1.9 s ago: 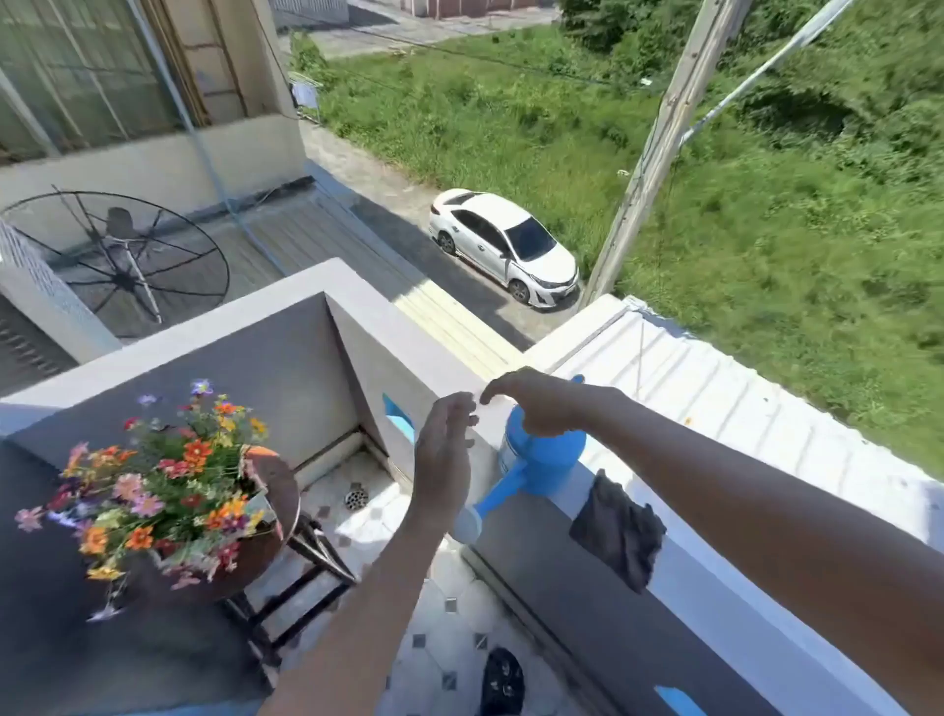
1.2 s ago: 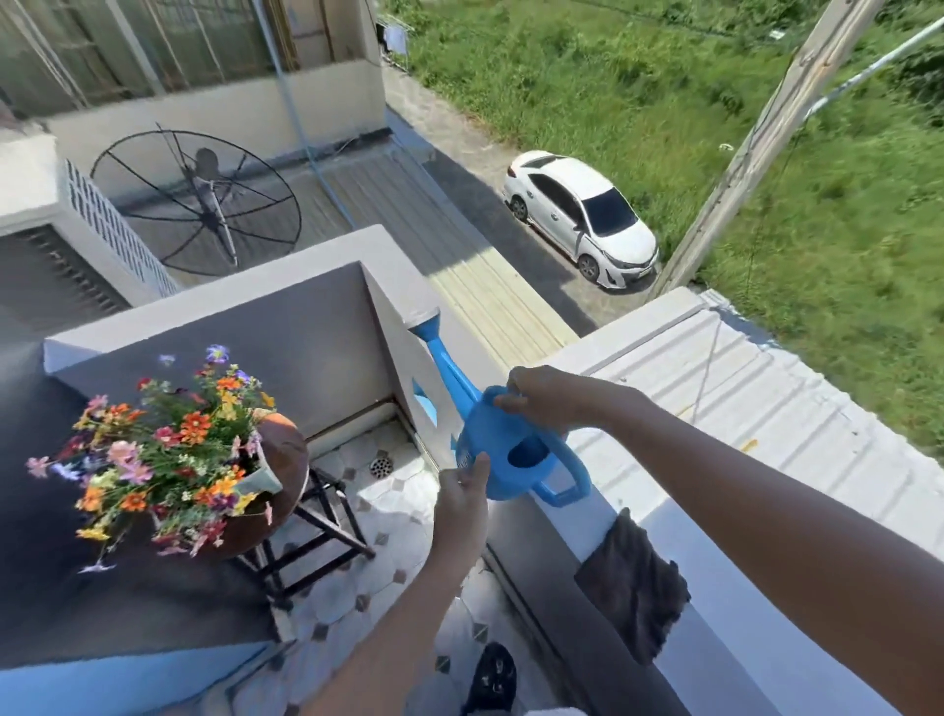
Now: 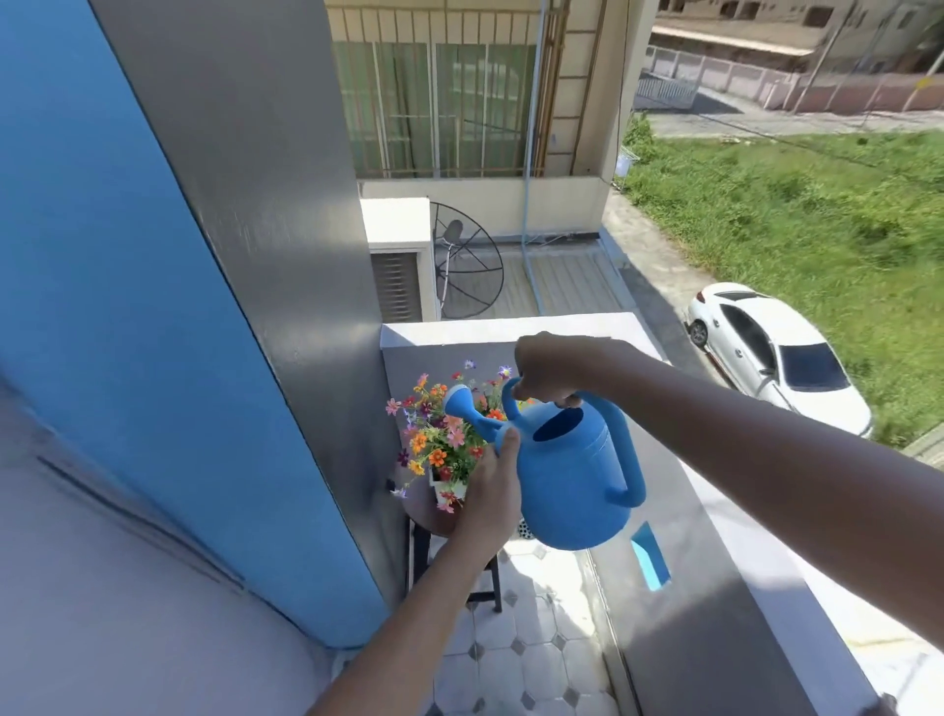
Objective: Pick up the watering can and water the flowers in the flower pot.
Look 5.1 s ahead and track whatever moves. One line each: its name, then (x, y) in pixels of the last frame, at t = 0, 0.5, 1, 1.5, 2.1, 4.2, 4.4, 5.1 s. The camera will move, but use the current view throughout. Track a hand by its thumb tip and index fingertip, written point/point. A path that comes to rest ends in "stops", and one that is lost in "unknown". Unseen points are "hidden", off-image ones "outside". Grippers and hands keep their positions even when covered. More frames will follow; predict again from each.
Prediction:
blue watering can: (571, 477) (540, 467) (569, 468) (590, 461) (573, 437) (604, 570) (623, 569) (628, 515)
left hand: (515, 420)/(536, 435) (479, 402)/(507, 425) (516, 392)/(547, 431) (542, 380)/(568, 421) (532, 360)/(555, 409) (538, 500)/(549, 508) (560, 489)/(569, 502) (577, 431)/(591, 462)
right hand: (525, 384)/(552, 389) (489, 372)/(520, 386) (538, 366)/(560, 384) (566, 357)/(585, 373) (557, 342)/(575, 361) (545, 451)/(573, 466) (570, 446)/(593, 457) (590, 397)/(614, 414)

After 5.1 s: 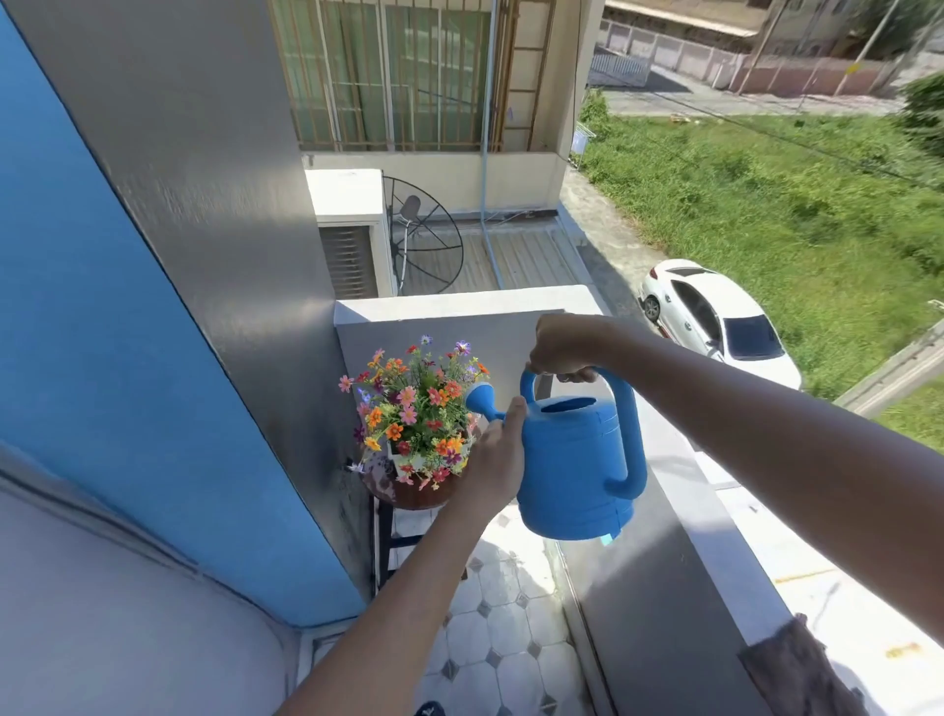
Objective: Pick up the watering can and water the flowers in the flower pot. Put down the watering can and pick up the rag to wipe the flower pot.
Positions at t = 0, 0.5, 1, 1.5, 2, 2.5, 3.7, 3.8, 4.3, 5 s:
blue watering can: (574, 468) (565, 444) (502, 435) (507, 434) (545, 431) (568, 442) (742, 529) stops
dark brown rag: (797, 672) (797, 672) (797, 672) (797, 672) (797, 672) (797, 672) (797, 672) (797, 672) (819, 683) (773, 652)
left hand: (525, 390)/(540, 421) (518, 361)/(536, 401) (439, 361)/(455, 390) (448, 354)/(475, 391) (508, 357)/(516, 392) (560, 399)/(546, 406) (744, 487)/(755, 494) (747, 482)/(746, 485) (853, 627)/(831, 611) (777, 643)/(788, 647)
right hand: (539, 360)/(561, 376) (542, 340)/(555, 348) (454, 333)/(481, 345) (469, 330)/(492, 342) (524, 332)/(546, 350) (575, 377)/(582, 389) (793, 499)/(779, 504) (801, 505)/(784, 510) (864, 706)/(875, 698) (776, 690)/(777, 682)

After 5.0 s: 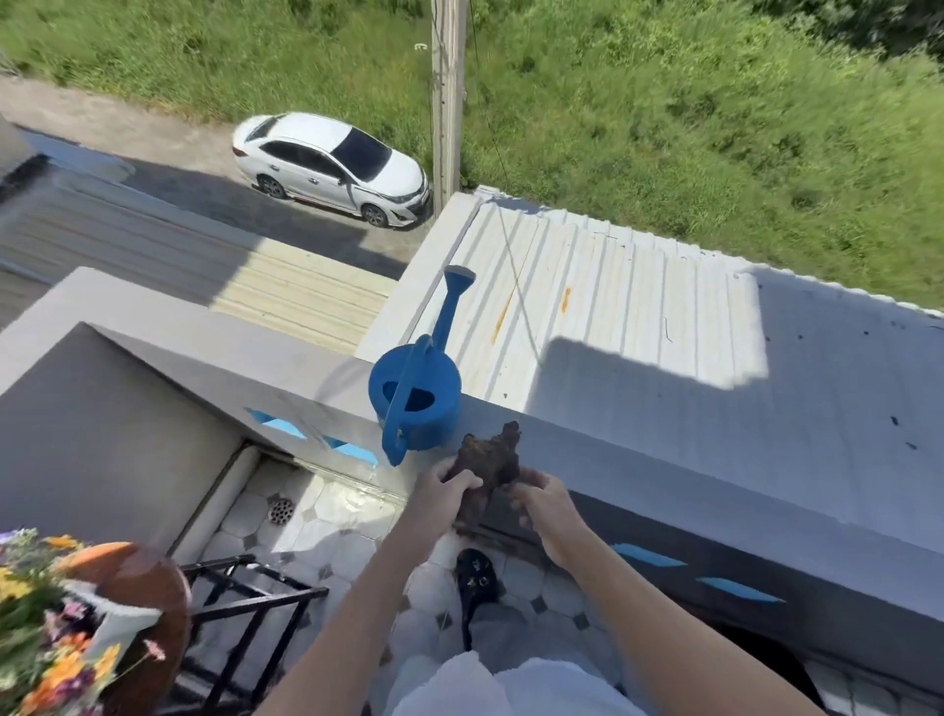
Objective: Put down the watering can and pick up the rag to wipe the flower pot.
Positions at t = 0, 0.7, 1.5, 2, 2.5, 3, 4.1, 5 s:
white pot of colorful flowers: (59, 638) (59, 638) (50, 687) (31, 699) outside outside outside outside
dark brown rag: (488, 465) outside (171, 559) (144, 565) outside outside outside outside
left hand: (478, 478)/(485, 472) outside/(81, 704) (87, 637)/(94, 622) (57, 681)/(73, 658) outside outside outside outside
right hand: (507, 492)/(504, 483) outside/(72, 697) (154, 543)/(146, 556) (123, 557)/(115, 561) outside outside outside outside

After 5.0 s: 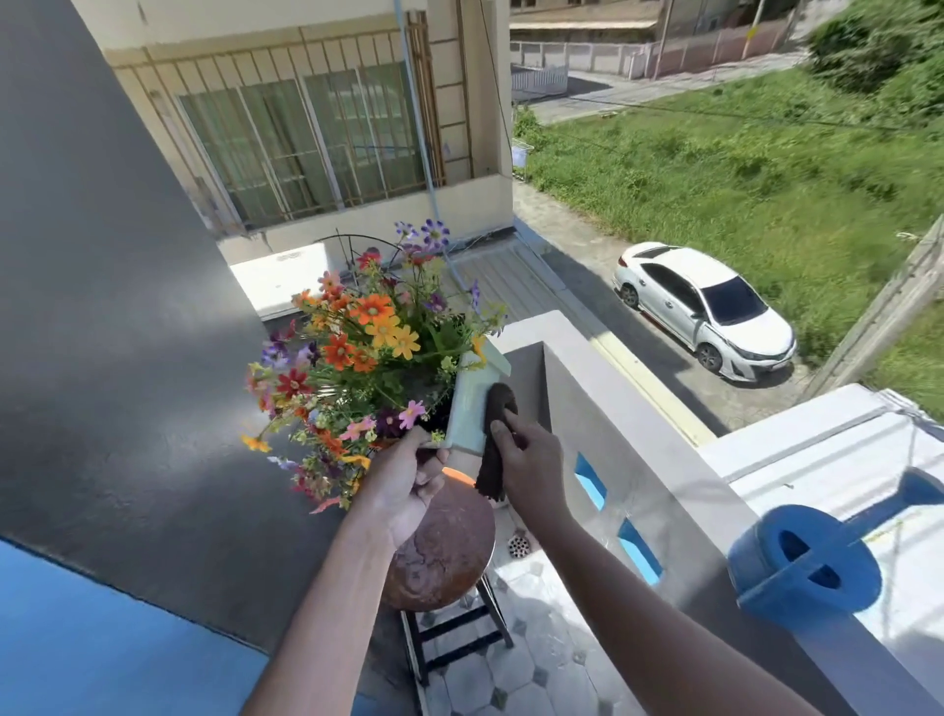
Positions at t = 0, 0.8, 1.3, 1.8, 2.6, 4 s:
white pot of colorful flowers: (398, 384) (407, 387) (422, 384) (397, 368) (391, 360) (450, 350)
dark brown rag: (496, 438) (493, 408) (518, 392) (481, 411) (484, 424) (507, 429)
left hand: (431, 435)/(441, 447) (449, 437)/(459, 448) (455, 438)/(466, 453) (434, 415)/(449, 426) (424, 404)/(434, 414) (446, 434)/(450, 437)
right hand: (499, 424)/(494, 420) (498, 379)/(484, 381) (528, 350)/(523, 365) (482, 403)/(475, 380) (488, 419)/(484, 398) (503, 371)/(508, 388)

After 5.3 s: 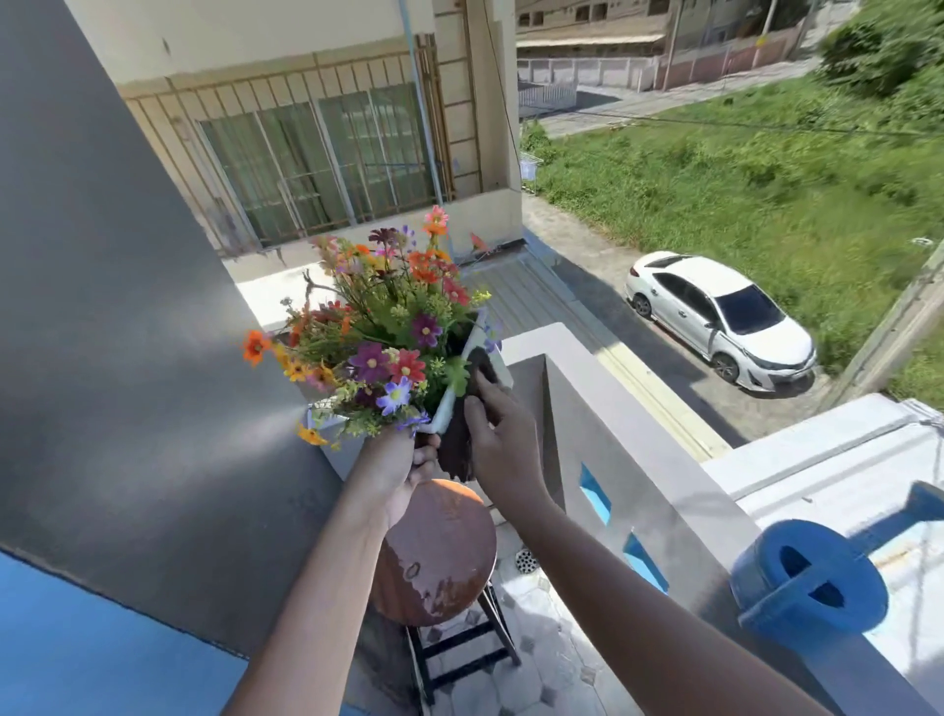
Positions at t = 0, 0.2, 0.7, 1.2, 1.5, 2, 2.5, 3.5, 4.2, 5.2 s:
white pot of colorful flowers: (401, 354) (399, 357) (401, 354) (393, 350) (399, 360) (401, 348) (409, 347) (427, 364) (402, 352) (402, 336)
dark brown rag: (463, 421) (480, 356) (491, 349) (482, 424) (478, 408) (496, 356) (522, 397) (487, 449) (510, 360) (491, 350)
left hand: (415, 429)/(425, 428) (426, 432)/(425, 428) (430, 433)/(437, 433) (420, 437)/(424, 425) (426, 436)/(431, 431) (425, 429)/(434, 429) (343, 413)/(351, 419) (457, 408)/(473, 443) (422, 414)/(423, 422) (433, 417)/(442, 422)
right hand: (477, 401)/(475, 376) (486, 353)/(489, 328) (494, 337)/(484, 329) (487, 413)/(488, 389) (484, 403)/(485, 378) (502, 343)/(498, 331) (502, 326)/(498, 351) (483, 398)/(485, 378) (502, 360)/(515, 325) (501, 328)/(489, 311)

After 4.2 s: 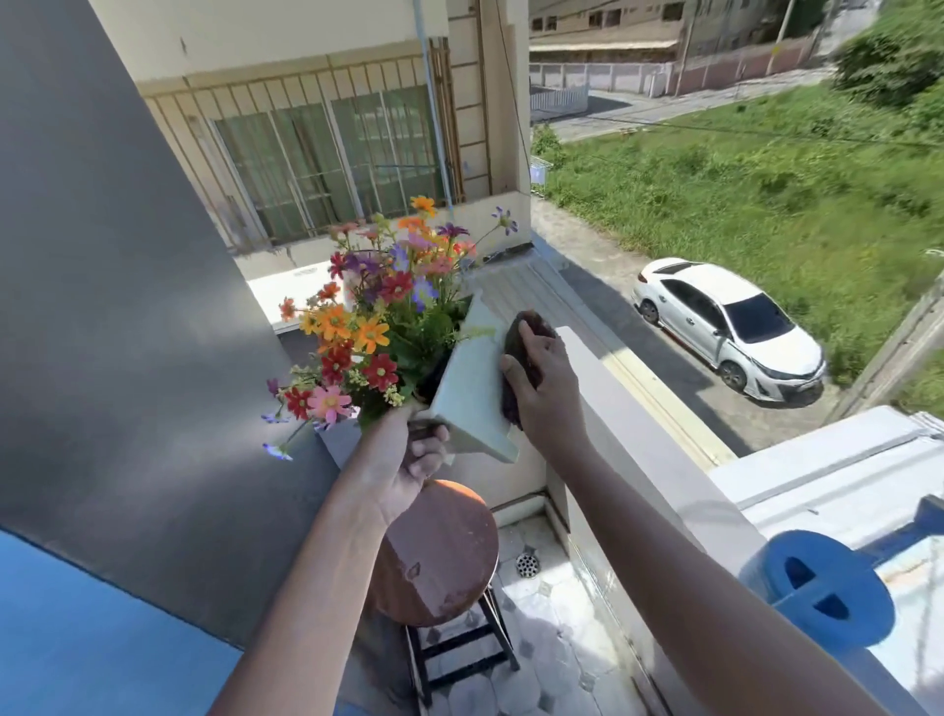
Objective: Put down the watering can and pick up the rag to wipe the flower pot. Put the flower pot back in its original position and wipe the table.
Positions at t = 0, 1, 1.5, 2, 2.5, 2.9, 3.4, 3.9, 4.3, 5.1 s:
white pot of colorful flowers: (410, 351) (411, 335) (399, 328) (430, 345) (450, 363) (477, 364) (413, 362) (390, 357) (366, 363) (359, 415)
dark brown rag: (518, 362) (499, 351) (492, 428) (531, 365) (541, 419) (531, 430) (484, 426) (498, 403) (427, 439) (436, 510)
left hand: (429, 413)/(430, 421) (439, 416)/(449, 422) (421, 413)/(428, 409) (418, 432)/(427, 435) (381, 409)/(384, 420) (450, 429)/(468, 450) (426, 409)/(452, 427) (363, 406)/(378, 410) (363, 429)/(374, 423) (368, 476)/(376, 467)
right hand: (509, 362)/(523, 327) (509, 330)/(498, 312) (493, 415)/(492, 387) (527, 317)/(518, 307) (517, 361)/(510, 348) (545, 370)/(539, 355) (473, 379)/(486, 339) (505, 376)/(497, 368) (423, 414)/(427, 427) (431, 487)/(431, 478)

